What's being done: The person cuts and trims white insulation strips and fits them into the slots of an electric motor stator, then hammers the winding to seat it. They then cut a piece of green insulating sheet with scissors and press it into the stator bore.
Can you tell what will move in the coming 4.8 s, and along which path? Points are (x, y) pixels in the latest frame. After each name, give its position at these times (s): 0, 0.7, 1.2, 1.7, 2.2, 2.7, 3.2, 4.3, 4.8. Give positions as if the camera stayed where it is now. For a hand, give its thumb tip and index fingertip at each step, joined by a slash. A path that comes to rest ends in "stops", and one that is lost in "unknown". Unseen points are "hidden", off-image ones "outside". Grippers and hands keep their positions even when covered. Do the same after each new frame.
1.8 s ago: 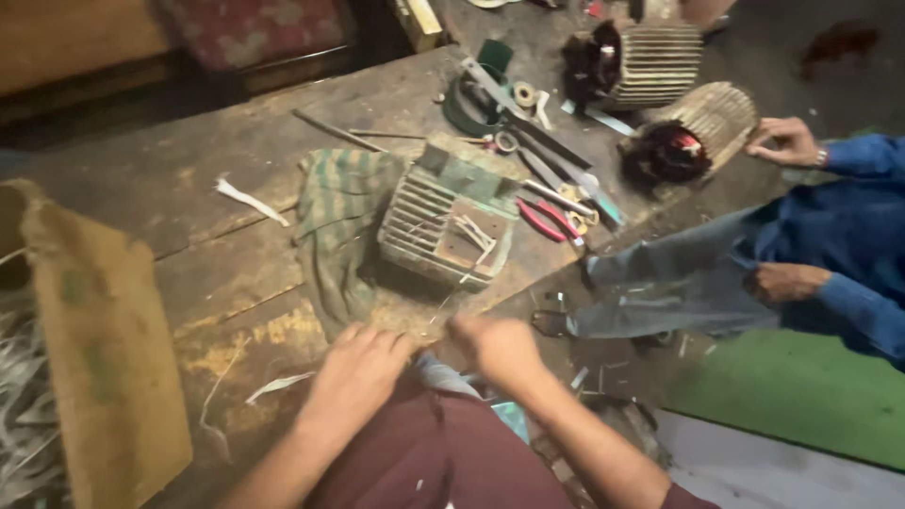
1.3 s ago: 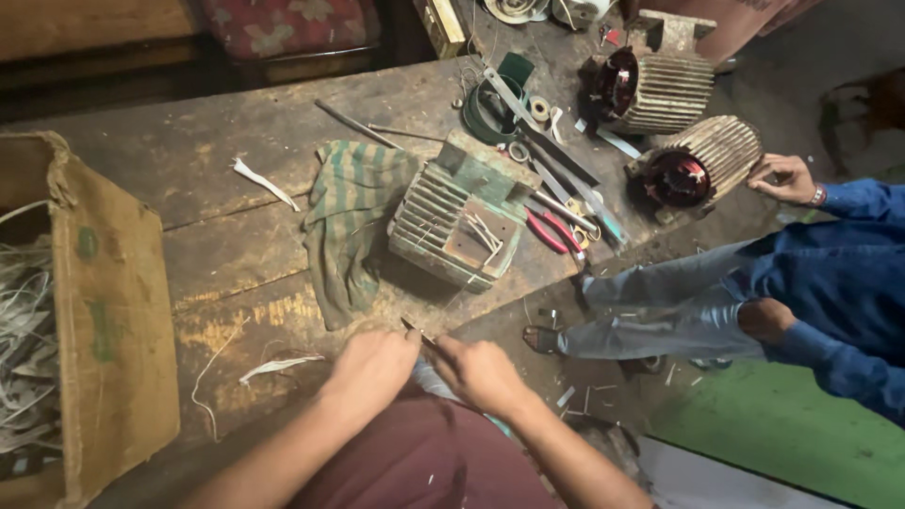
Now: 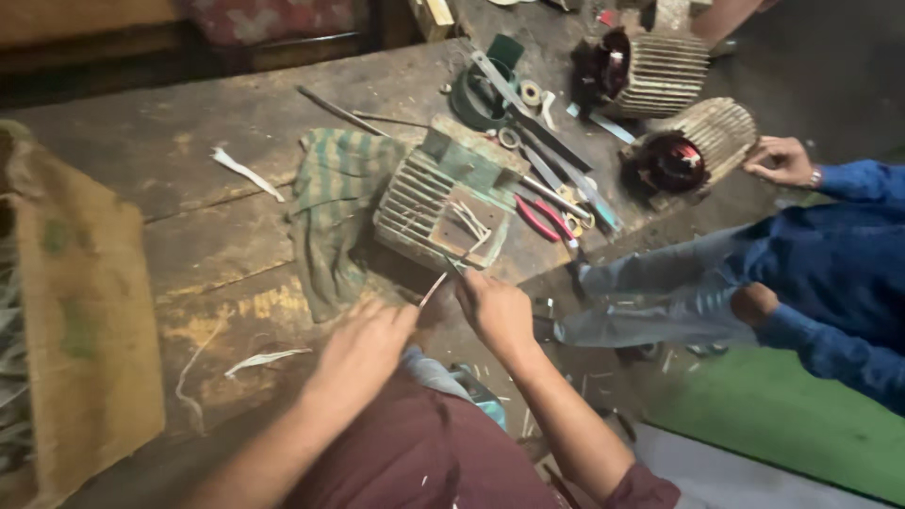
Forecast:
small dark scraping blade: (454, 269) (430, 313) (443, 292) (450, 268) (452, 295) (445, 298) (448, 299) (443, 298) (487, 273)
white sleeved motor lead wire: (447, 274) (446, 269) (449, 269) (441, 273) (453, 267) (459, 269) (455, 272) (457, 267) (472, 256)
left hand: (391, 337)/(406, 315) (381, 328)/(401, 307) (392, 332)/(395, 321) (382, 327)/(401, 307) (398, 333)/(403, 324) (403, 331)/(422, 307) (411, 330)/(421, 309) (408, 326)/(416, 307) (439, 313)/(437, 309)
right hand: (449, 301)/(462, 298) (432, 315)/(438, 305) (448, 309)/(446, 294) (451, 293)/(463, 291) (444, 315)/(451, 306) (465, 313)/(471, 304) (453, 314)/(461, 301) (463, 315)/(457, 297) (481, 296)/(490, 290)

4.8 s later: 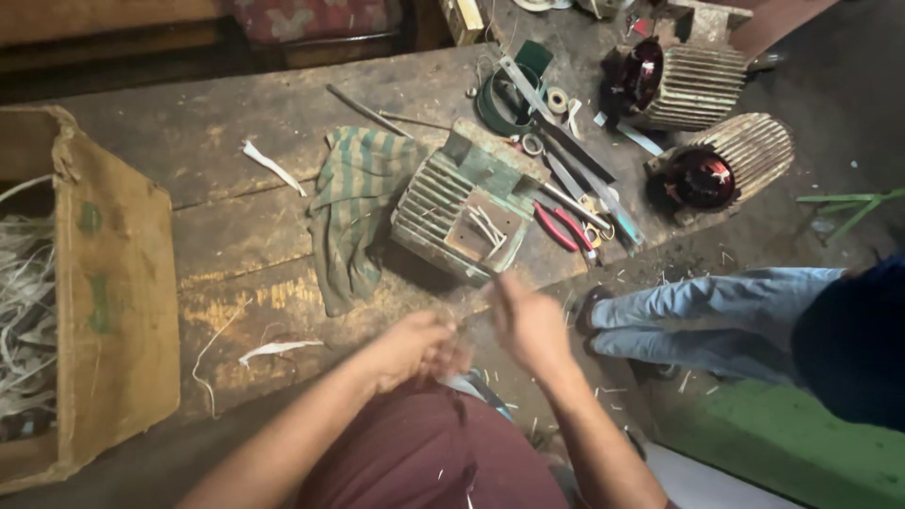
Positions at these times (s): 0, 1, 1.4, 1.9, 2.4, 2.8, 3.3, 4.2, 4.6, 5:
small dark scraping blade: (493, 280) (465, 308) (476, 278) (479, 304) (521, 272) (477, 291) (471, 296) (428, 306) (462, 278) (430, 319)
white sleeved motor lead wire: (482, 262) (473, 274) (466, 273) (481, 269) (504, 258) stops
white sleeved motor lead wire: hidden hidden hidden hidden (502, 229) (489, 257) (485, 262) (475, 264) (472, 263) (481, 265)
left hand: (443, 316)/(441, 312) (442, 332)/(442, 325) (424, 326)/(438, 303) (415, 306)/(433, 282) (484, 223)/(476, 218) (420, 310)/(429, 297) (416, 323)/(425, 309) (405, 323)/(417, 306) (409, 320)/(419, 306) (422, 328)/(422, 326)
right hand: (485, 302)/(496, 297) (465, 325)/(467, 308) (468, 300)/(477, 297) (473, 315)/(473, 299) (520, 295)/(524, 293) (464, 316)/(478, 296) (470, 308)/(474, 297) (444, 319)/(455, 313) (456, 304)/(470, 303) (443, 337)/(451, 325)

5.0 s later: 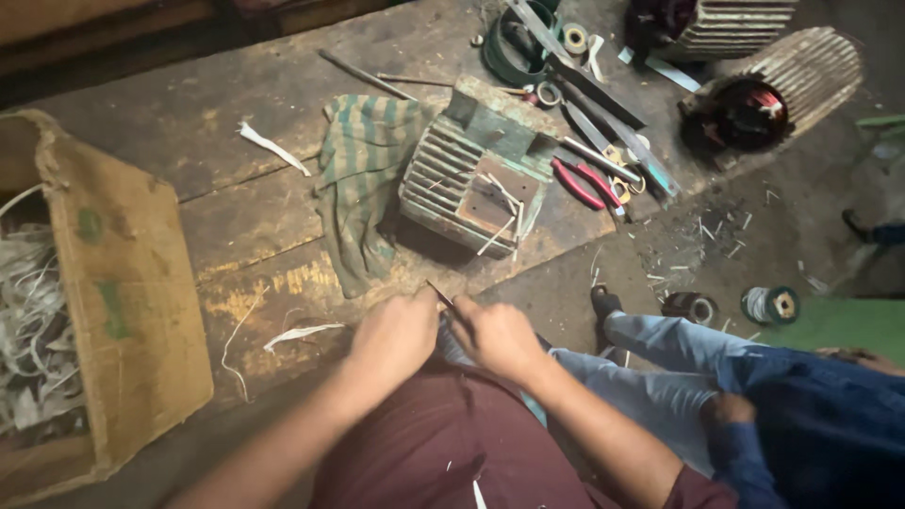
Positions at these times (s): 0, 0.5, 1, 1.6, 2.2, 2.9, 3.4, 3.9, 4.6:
small dark scraping blade: (443, 298) (452, 292) (457, 293) (453, 300) (451, 315) (475, 265) (485, 285) (442, 293) (520, 240)
white sleeved motor lead wire: (493, 238) (478, 248) (485, 242) (470, 259) (490, 248) (478, 258) (486, 246) (471, 262) (466, 247)
left hand: (433, 311)/(434, 309) (411, 311)/(424, 292) (422, 311)/(426, 301) (419, 315)/(425, 301) (435, 317)/(431, 312) (413, 327)/(432, 303) (432, 311)/(440, 304) (417, 328)/(432, 310) (433, 290)/(441, 278)
right hand: (459, 317)/(466, 304) (456, 298)/(468, 287) (466, 302)/(470, 288) (462, 302)/(456, 279) (457, 326)/(464, 312) (468, 297)/(479, 289) (482, 314)/(490, 296) (451, 318)/(455, 298) (513, 284)/(526, 284)

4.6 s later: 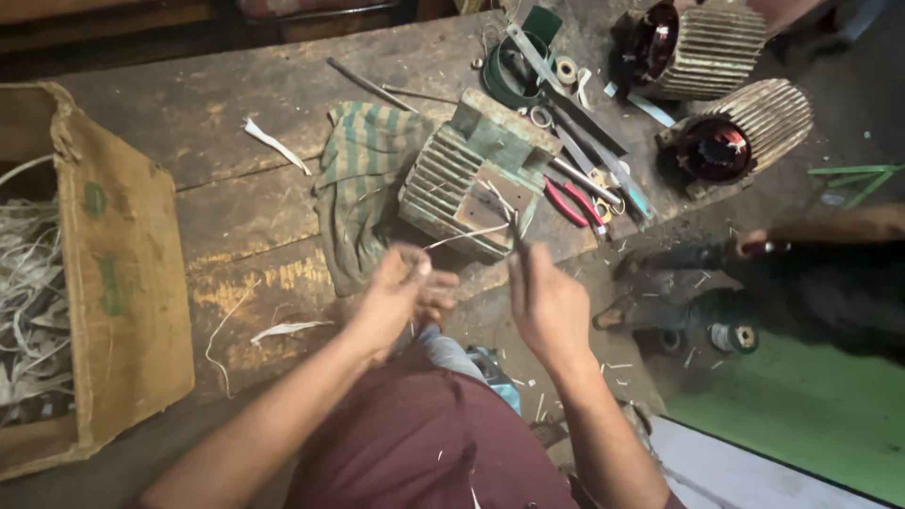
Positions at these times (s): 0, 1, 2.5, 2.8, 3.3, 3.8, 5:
small dark scraping blade: (516, 233) (462, 299) (481, 266) (484, 278) (595, 261) (570, 269) (464, 284)
white sleeved motor lead wire: (468, 235) (494, 244) (478, 253) (489, 247) (531, 234) (528, 247) (528, 247)
white sleeved motor lead wire: hidden hidden hidden hidden hidden (526, 195) (481, 241)
left hand: (433, 275)/(441, 265) (442, 318)/(446, 305) (412, 310)/(433, 293) (427, 316)/(438, 300) (555, 273)/(547, 256) (500, 194)/(502, 188) (409, 307)/(423, 294)
right hand: (508, 273)/(520, 274) (461, 314)/(474, 304) (470, 286)/(482, 282) (477, 294)/(486, 283) (589, 278)/(589, 289) (561, 288)/(552, 295) (467, 294)/(469, 287)

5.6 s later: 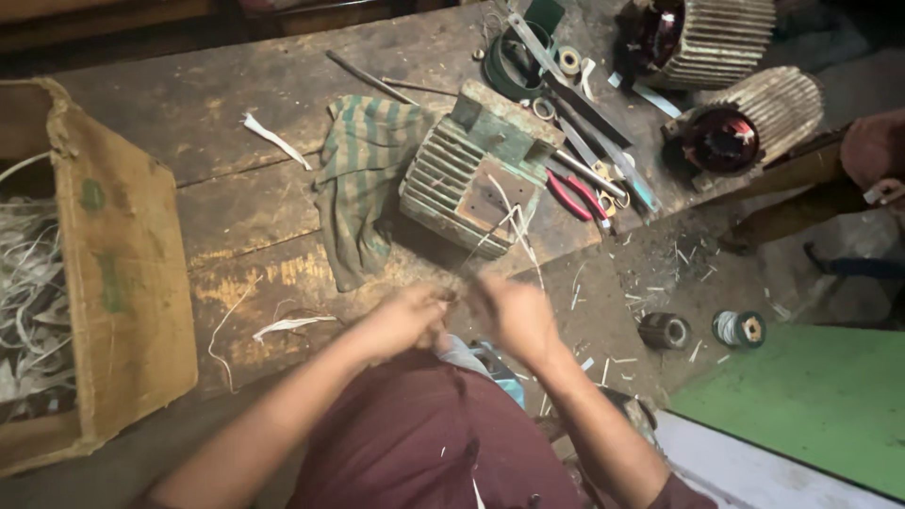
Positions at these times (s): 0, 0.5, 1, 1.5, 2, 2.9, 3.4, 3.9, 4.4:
small dark scraping blade: (472, 284) (426, 325) (483, 251) (474, 261) (433, 268) (442, 256) (440, 274) (509, 221) (488, 250)
white sleeved motor lead wire: (489, 235) (476, 235) (474, 227) (491, 223) (474, 232) (478, 231) (476, 235) (466, 222) (476, 234)
left hand: (435, 294)/(433, 293) (411, 294)/(430, 266) (411, 288)/(428, 269) (433, 282)/(434, 277) (408, 289)/(423, 271) (419, 294)/(429, 274) (424, 295)/(436, 270) (428, 272)/(439, 260) (429, 290)/(431, 282)
right hand: (472, 299)/(477, 290) (455, 316)/(453, 305) (475, 274)/(478, 263) (472, 276)/(476, 267) (460, 283)/(463, 272) (474, 273)/(479, 267) (460, 288)/(465, 275) (500, 258)/(503, 246) (470, 274)/(479, 267)

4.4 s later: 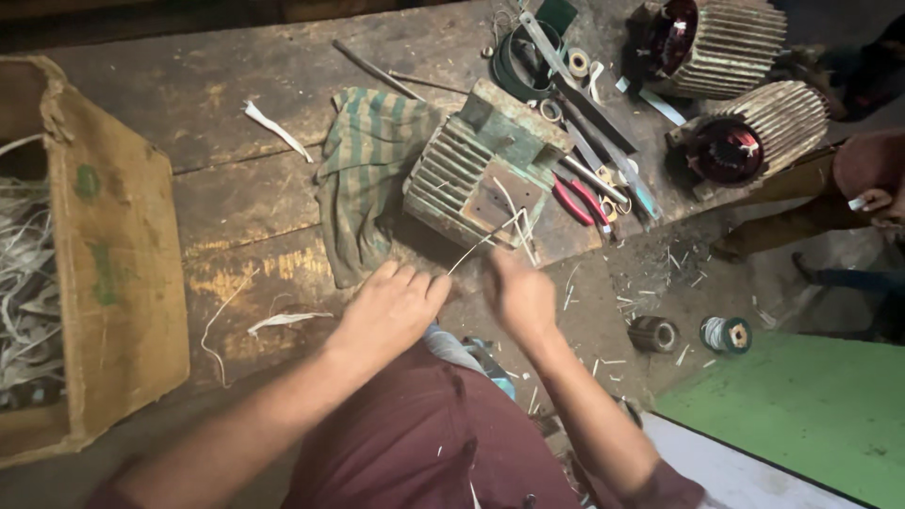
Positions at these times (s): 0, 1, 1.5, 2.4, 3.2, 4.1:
small dark scraping blade: (491, 257) (482, 244) (476, 276) (493, 265) (459, 289) (579, 262)
white sleeved motor lead wire: (481, 242) (494, 234) (501, 235) (493, 244) (490, 247) (537, 250)
left hand: (430, 297)/(432, 289) (431, 295)/(441, 281) (446, 310)/(449, 298) (431, 302)/(446, 285) (430, 302)/(445, 289) (503, 185)/(497, 164)
right hand: (471, 281)/(481, 275) (476, 278)/(483, 274) (474, 289)/(485, 283) (476, 284)/(485, 274) (469, 295)/(479, 285) (567, 279)/(565, 271)

